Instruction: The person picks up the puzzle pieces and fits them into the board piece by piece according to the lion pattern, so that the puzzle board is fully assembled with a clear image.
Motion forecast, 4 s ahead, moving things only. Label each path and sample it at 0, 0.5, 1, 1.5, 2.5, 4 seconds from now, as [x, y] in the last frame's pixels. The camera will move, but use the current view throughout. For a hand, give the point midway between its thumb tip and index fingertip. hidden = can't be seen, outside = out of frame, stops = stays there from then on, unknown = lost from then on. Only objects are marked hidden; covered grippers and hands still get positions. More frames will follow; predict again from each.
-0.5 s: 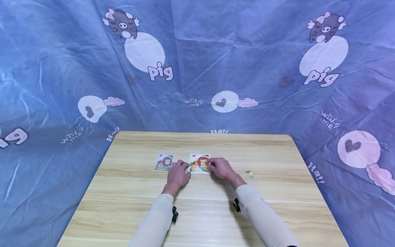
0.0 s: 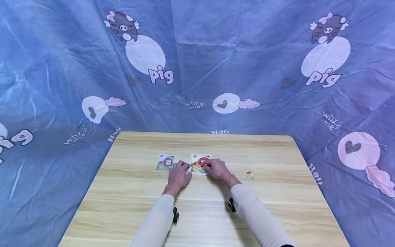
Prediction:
right hand: [206, 168] [204, 168] [204, 168] [203, 171] [233, 168] [257, 176]

